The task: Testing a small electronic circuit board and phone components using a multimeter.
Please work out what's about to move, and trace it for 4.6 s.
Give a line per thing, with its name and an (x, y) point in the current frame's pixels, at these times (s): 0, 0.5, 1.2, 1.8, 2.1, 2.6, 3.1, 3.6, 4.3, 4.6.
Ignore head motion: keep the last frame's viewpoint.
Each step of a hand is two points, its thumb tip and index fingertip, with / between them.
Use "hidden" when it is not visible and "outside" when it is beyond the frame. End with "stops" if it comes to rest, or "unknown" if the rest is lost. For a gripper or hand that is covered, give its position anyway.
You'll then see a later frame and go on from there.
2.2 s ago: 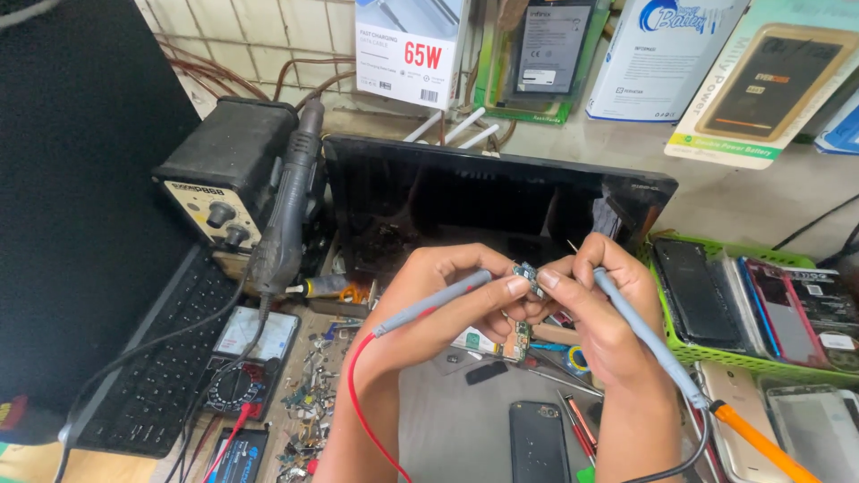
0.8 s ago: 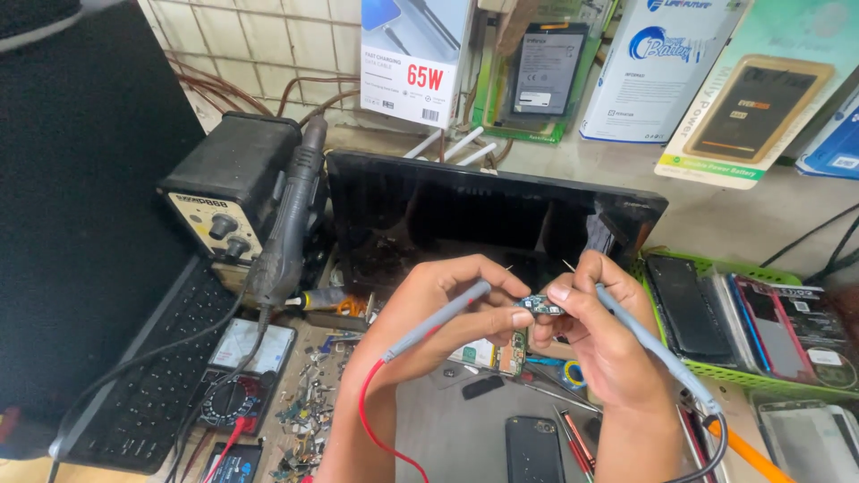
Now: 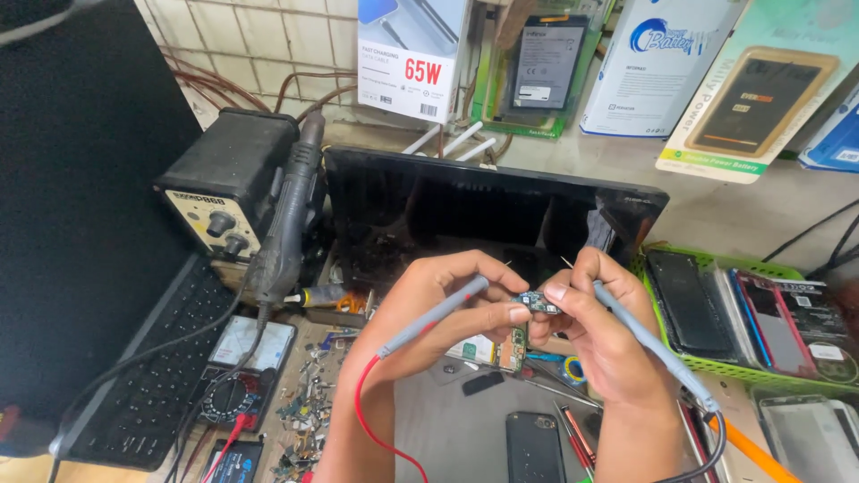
small circuit board: (538, 302) (536, 304) (532, 304) (532, 305) (530, 306) (530, 309) (521, 329) (519, 335) stops
grey multimeter probe with red lead: (434, 317) (432, 317) (431, 316) (430, 317) (429, 317) (428, 322) (422, 330) (426, 336) stops
grey multimeter probe with black lead: (651, 342) (651, 343) (649, 345) (649, 347) (647, 346) (647, 350) (646, 358) (642, 360) stops
left hand: (525, 315)/(525, 298) (525, 313)/(524, 296) (523, 313)/(525, 295) (522, 316)/(522, 296) (524, 315)/(523, 297) (523, 322)/(523, 305) (512, 338)/(518, 316) (503, 348)/(512, 326) (506, 351)/(513, 329) (518, 348)/(512, 333)
right hand: (552, 287)/(583, 306) (550, 289)/(582, 304) (547, 291)/(579, 306) (545, 294)/(576, 307) (541, 293)/(575, 306) (540, 295)/(580, 309) (535, 316)/(578, 324) (532, 321)/(576, 327) stops

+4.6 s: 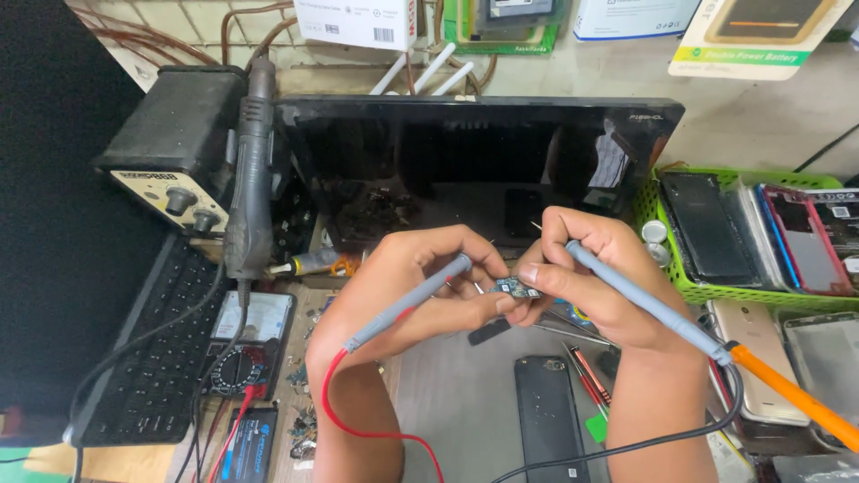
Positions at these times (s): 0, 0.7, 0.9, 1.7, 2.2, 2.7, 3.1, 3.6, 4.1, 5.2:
small circuit board: (514, 288) (508, 289) (497, 307) (461, 425) stops
grey multimeter probe with red lead: (409, 302) (409, 304) (346, 349) (398, 480) (404, 466) stops
grey multimeter probe with black lead: (646, 301) (642, 303) (614, 330) (534, 472) (516, 476) (519, 472) (529, 479) (540, 453) (534, 451) (529, 447)
black phone back cover: (549, 419) (549, 419) (549, 419) (549, 419) (549, 419) (551, 402) (558, 395) stops
left hand: (508, 303)/(501, 286) (485, 309)/(498, 281) (447, 286)/(463, 263) (438, 447)/(433, 431) (446, 432)/(441, 419) stops
right hand: (523, 271)/(572, 269) (520, 272)/(570, 271) (505, 293)/(554, 298) (487, 410)/(491, 410) (482, 418)/(494, 406) (478, 419)/(478, 396) (487, 432)/(495, 417) (488, 423)/(482, 413) (479, 423)/(479, 418) (475, 420)/(477, 417)

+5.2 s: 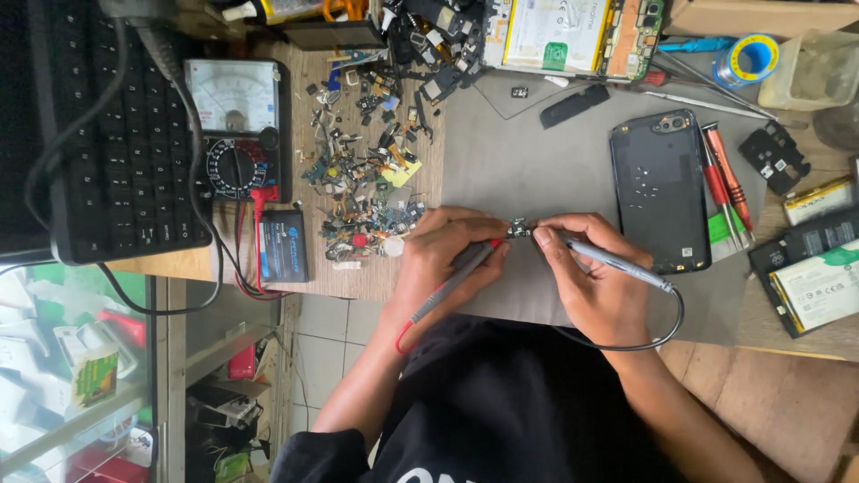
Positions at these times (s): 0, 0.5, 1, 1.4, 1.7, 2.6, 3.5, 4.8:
grey multimeter probe with red lead: (456, 279) (455, 282) (454, 282) (453, 284) (455, 283) (453, 280) (455, 265) (453, 256)

